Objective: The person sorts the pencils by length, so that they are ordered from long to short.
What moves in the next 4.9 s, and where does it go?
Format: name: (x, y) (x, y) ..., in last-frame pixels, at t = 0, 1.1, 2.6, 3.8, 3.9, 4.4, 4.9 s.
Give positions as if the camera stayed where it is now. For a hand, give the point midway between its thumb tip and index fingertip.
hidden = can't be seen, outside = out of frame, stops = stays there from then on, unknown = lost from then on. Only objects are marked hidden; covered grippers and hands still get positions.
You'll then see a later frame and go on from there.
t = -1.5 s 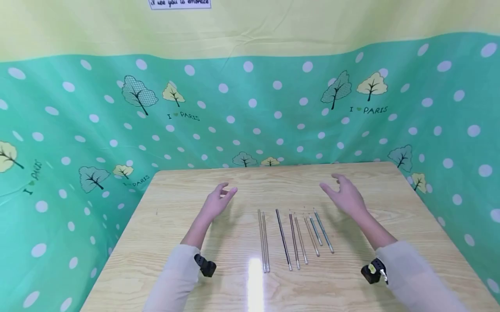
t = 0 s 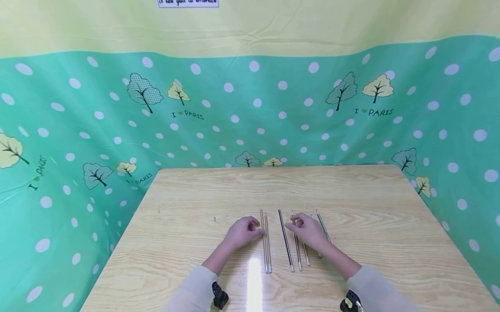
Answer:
long yellow pencil: (264, 241) (262, 241) (255, 238) (262, 221) (262, 220) stops
dark blue pencil: (286, 240) (286, 240) (285, 236) (285, 220) (285, 219) (284, 215) (282, 213)
left hand: (259, 230) (260, 233) (254, 232) (260, 213) (260, 213) (261, 210) (260, 209)
right hand: (287, 223) (279, 236) (280, 234) (282, 216) (282, 215) (280, 211) (279, 209)

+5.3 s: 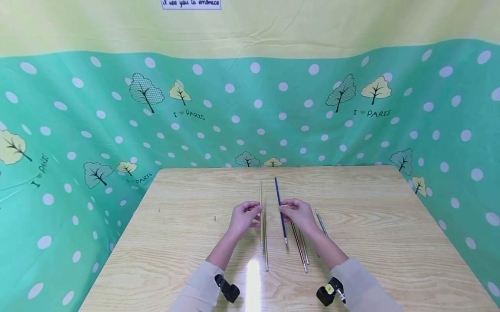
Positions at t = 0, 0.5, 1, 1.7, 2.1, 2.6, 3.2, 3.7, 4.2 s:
long yellow pencil: (262, 213) (257, 212) (253, 211) (249, 209) (245, 208) (242, 207) (237, 204) stops
left hand: (259, 206) (254, 204) (251, 203) (246, 203) (242, 201) (239, 200) (233, 197) stops

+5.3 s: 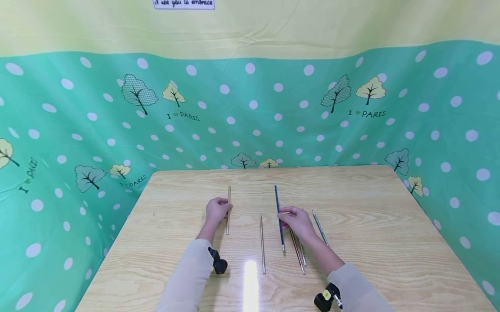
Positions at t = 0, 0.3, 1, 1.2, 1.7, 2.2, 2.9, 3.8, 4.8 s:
dark blue pencil: (280, 218) (278, 218) (268, 211) (264, 208) (256, 206) (252, 208) (244, 209) (242, 212) (241, 212)
right hand: (276, 215) (275, 214) (265, 207) (262, 205) (253, 203) (249, 205) (241, 207) (239, 210) (238, 210)

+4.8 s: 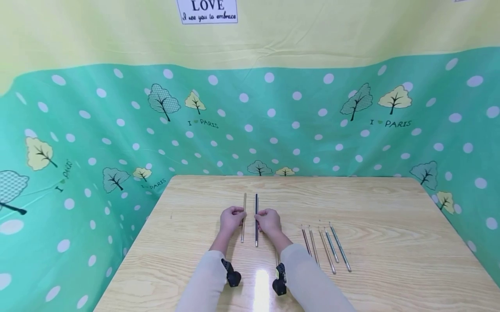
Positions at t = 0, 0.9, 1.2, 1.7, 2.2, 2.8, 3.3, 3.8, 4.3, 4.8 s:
right hand: (253, 217) (252, 217) (252, 216) (252, 211) (255, 212) (261, 214) (268, 216) (277, 216) (284, 218) (292, 221)

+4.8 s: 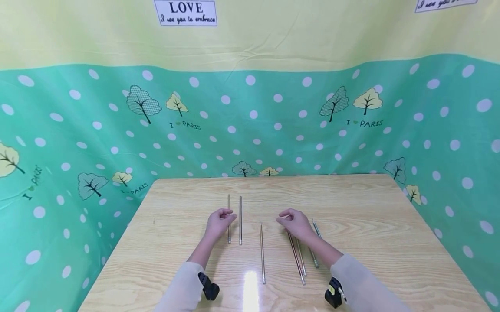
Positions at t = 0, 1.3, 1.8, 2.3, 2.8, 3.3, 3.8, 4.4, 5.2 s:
sharpened tan pencil: (263, 252) (263, 252) (263, 252) (262, 253) (261, 254) (258, 253) (259, 251) (263, 244) (267, 230)
dark red pencil: (295, 253) (295, 253) (295, 253) (295, 255) (294, 255) (294, 255) (292, 249) (290, 243) (290, 227)
left hand: (231, 215) (256, 241) (259, 246) (260, 248) (259, 247) (256, 248) (257, 244) (261, 235) (263, 223)
right hand: (276, 219) (289, 235) (288, 241) (288, 246) (288, 247) (288, 248) (286, 242) (286, 233) (287, 215)

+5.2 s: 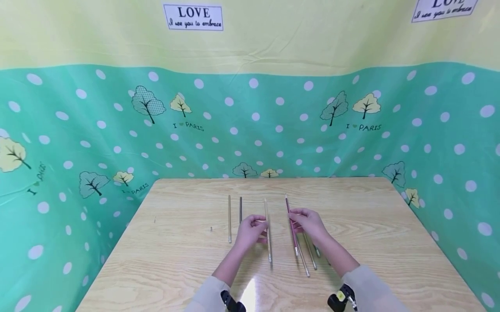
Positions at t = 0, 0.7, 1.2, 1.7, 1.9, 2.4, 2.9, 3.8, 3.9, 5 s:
sharpened tan pencil: (268, 230) (264, 229) (264, 227) (263, 226) (263, 226) (260, 226) (258, 227) (253, 229) (252, 229) (245, 228)
dark red pencil: (291, 225) (291, 225) (291, 226) (288, 225) (286, 225) (282, 226) (280, 227) (268, 224) (266, 223) (258, 220)
left hand: (264, 223) (260, 222) (260, 220) (259, 219) (259, 220) (257, 220) (255, 220) (249, 222) (248, 222) (241, 222)
right hand: (288, 215) (287, 216) (286, 216) (284, 216) (282, 216) (278, 217) (275, 218) (264, 215) (262, 214) (255, 213)

